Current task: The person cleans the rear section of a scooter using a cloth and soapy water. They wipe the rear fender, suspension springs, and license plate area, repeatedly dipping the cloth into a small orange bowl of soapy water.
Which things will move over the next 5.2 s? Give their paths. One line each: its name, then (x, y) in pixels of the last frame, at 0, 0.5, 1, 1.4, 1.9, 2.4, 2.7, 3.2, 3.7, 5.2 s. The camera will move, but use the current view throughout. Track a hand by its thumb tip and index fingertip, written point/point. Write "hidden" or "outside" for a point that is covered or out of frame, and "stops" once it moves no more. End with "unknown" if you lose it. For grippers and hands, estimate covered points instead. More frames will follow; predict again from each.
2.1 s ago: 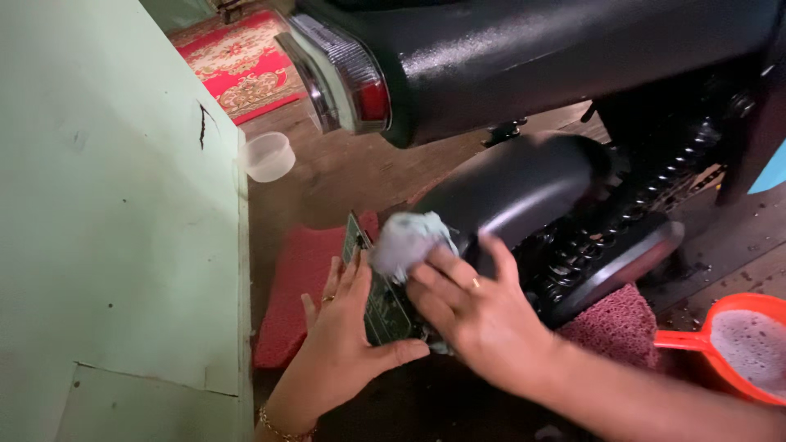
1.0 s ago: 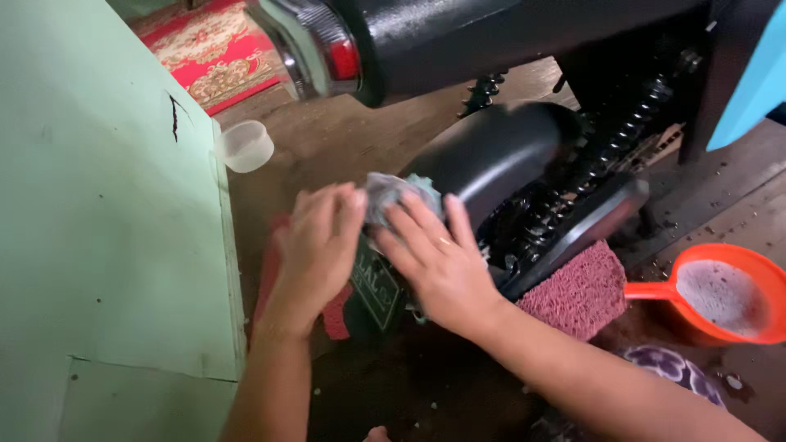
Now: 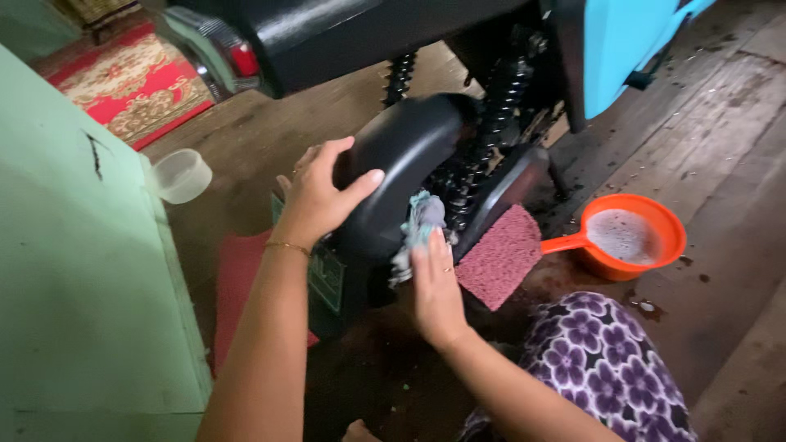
light blue-grey cloth: (421, 231) (374, 180) (440, 125) (388, 168) (434, 85) (431, 233) (389, 143) (379, 289) (322, 289) (275, 205)
left hand: (372, 170)/(349, 139) (320, 138)/(332, 133) (373, 178)/(343, 139) (292, 137)/(310, 115) (317, 128)/(342, 127) (331, 132)/(349, 137) (332, 130)/(348, 139) (335, 161)/(345, 151) (310, 192)/(318, 177) (278, 205)/(265, 186)
right hand: (412, 281)/(410, 237) (350, 221)/(350, 176) (415, 82)/(428, 80) (352, 236)/(340, 194) (400, 112)/(406, 90) (393, 276)/(400, 233) (364, 225)/(349, 180) (381, 321)/(352, 295) (304, 320)/(308, 313) (306, 185)/(316, 165)

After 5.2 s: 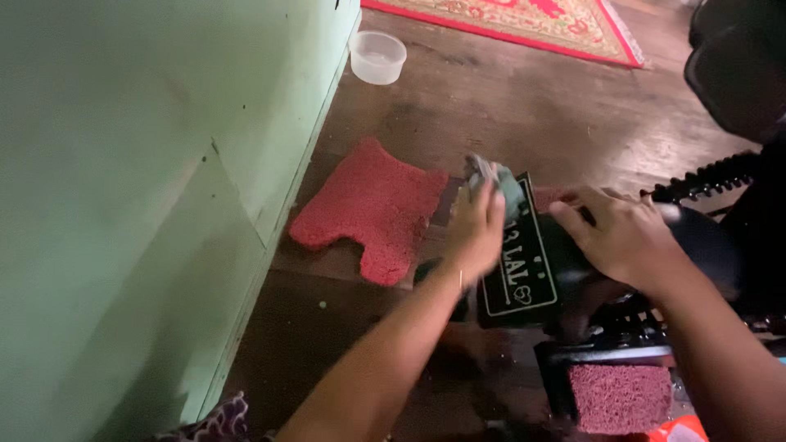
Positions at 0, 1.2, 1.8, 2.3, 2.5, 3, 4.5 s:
light blue-grey cloth: (494, 190) (474, 190) (524, 184) (515, 250) (524, 213) (508, 258) (461, 223)
left hand: (502, 196)/(497, 167) (474, 181)/(471, 167) (539, 183)/(538, 151) (536, 291)/(518, 242) (527, 223)/(523, 199) (528, 292)/(506, 261) (469, 231)/(469, 229)
right hand: (557, 209)/(566, 196) (587, 179)/(588, 186) (608, 164)/(596, 166) (615, 164)/(598, 166) (616, 164)/(599, 171) (618, 163)/(602, 167) (606, 168)/(595, 173)

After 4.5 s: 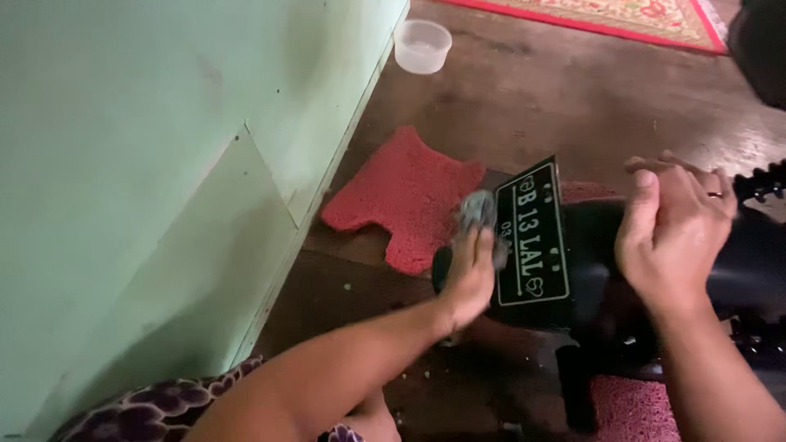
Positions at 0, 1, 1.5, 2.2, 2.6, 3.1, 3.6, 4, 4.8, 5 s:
light blue-grey cloth: (480, 223) (465, 287) (670, 235) (505, 321) outside (745, 270) (654, 367) (700, 289) (719, 294) (594, 303)
left hand: (487, 233)/(490, 231) (512, 343)/(490, 317) (712, 310)/(714, 267) (543, 369)/(528, 349) outside outside/(777, 221) (720, 229)/(697, 208) (733, 222)/(719, 191) (747, 212)/(731, 191) (747, 239)/(734, 209)
right hand: (643, 173)/(631, 178) (673, 259)/(653, 250) outside (769, 334)/(740, 320) outside (599, 289)/(616, 249) (669, 402)/(670, 367) (575, 277)/(606, 240) (574, 295)/(610, 248) (557, 312)/(599, 269)

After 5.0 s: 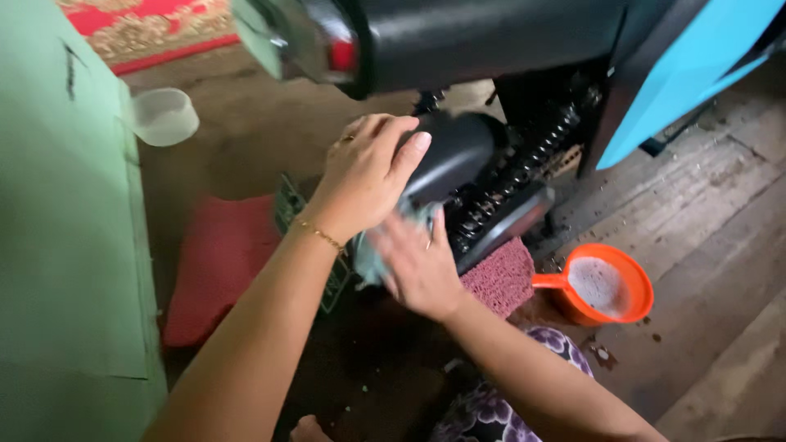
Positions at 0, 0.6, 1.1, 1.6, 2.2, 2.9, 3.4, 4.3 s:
light blue-grey cloth: (395, 239) (399, 214) (402, 189) (489, 27) outside (633, 124) (469, 143) (472, 134)
left hand: (421, 143)/(413, 124) (432, 201)/(406, 132) (399, 131)/(395, 117) (426, 191)/(418, 141) (436, 214)/(437, 143) (426, 209)/(421, 151) (366, 168)/(353, 145) (401, 184)/(387, 146)
right hand: (384, 262)/(375, 217) (464, 96)/(466, 82) (379, 237)/(365, 197) (434, 131)/(460, 43) outside (649, 122)/(656, 104) (420, 148)/(421, 135) (457, 156)/(466, 112)

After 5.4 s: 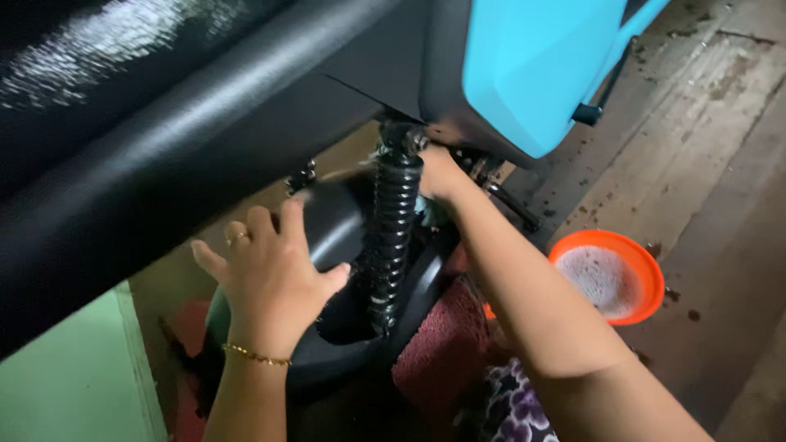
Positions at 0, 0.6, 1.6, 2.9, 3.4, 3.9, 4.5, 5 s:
light blue-grey cloth: (426, 206) (441, 218) (551, 181) (592, 267) (589, 260) (587, 256) (594, 227) (602, 230)
left hand: (344, 273)/(295, 203) (398, 261)/(354, 208) (508, 315)/(505, 289) (544, 298)/(550, 287) (540, 295)/(545, 284) (542, 289)/(546, 280) (553, 214)/(564, 216) (545, 204)/(575, 204)
right hand: (403, 171)/(402, 160) (453, 220)/(459, 205) (561, 149)/(568, 153) (608, 262)/(581, 248) (597, 253)/(593, 237) (590, 289)/(566, 272) (610, 223)/(584, 201) (631, 233)/(604, 216)

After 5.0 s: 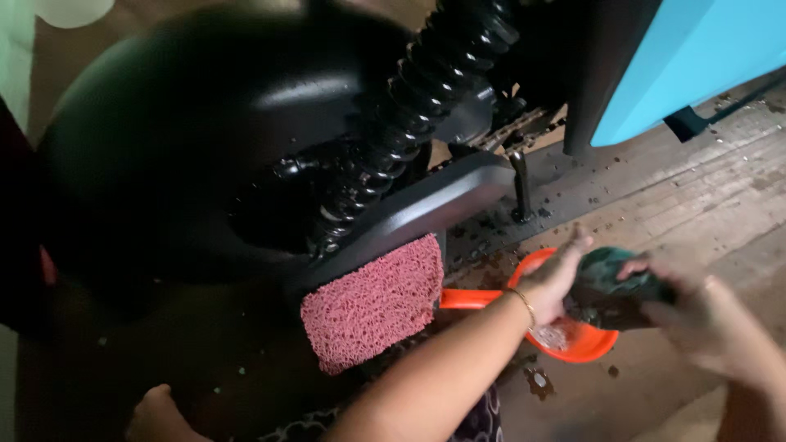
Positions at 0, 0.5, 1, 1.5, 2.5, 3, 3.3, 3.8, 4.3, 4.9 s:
light blue-grey cloth: (614, 289) (635, 293) (631, 300) (637, 295) (651, 281) (487, 230) (494, 172) (483, 170) (489, 180) (488, 180)
left hand: (575, 231)/(597, 247) (653, 290)/(632, 248) (662, 338)/(642, 320) (645, 300)/(615, 304) (663, 286)/(649, 270) (476, 211)/(463, 208) (473, 179)/(485, 165) (471, 158)/(475, 150) (492, 173)/(492, 167) (477, 172)/(470, 164)
right hand: (643, 309)/(629, 276) (650, 280)/(609, 269) (646, 273)/(607, 267) (643, 281)/(602, 275) (664, 296)/(633, 268) (580, 236)/(570, 219) (580, 222)/(568, 214) (586, 201)/(571, 196) (593, 191)/(578, 188) (584, 184)/(570, 180)

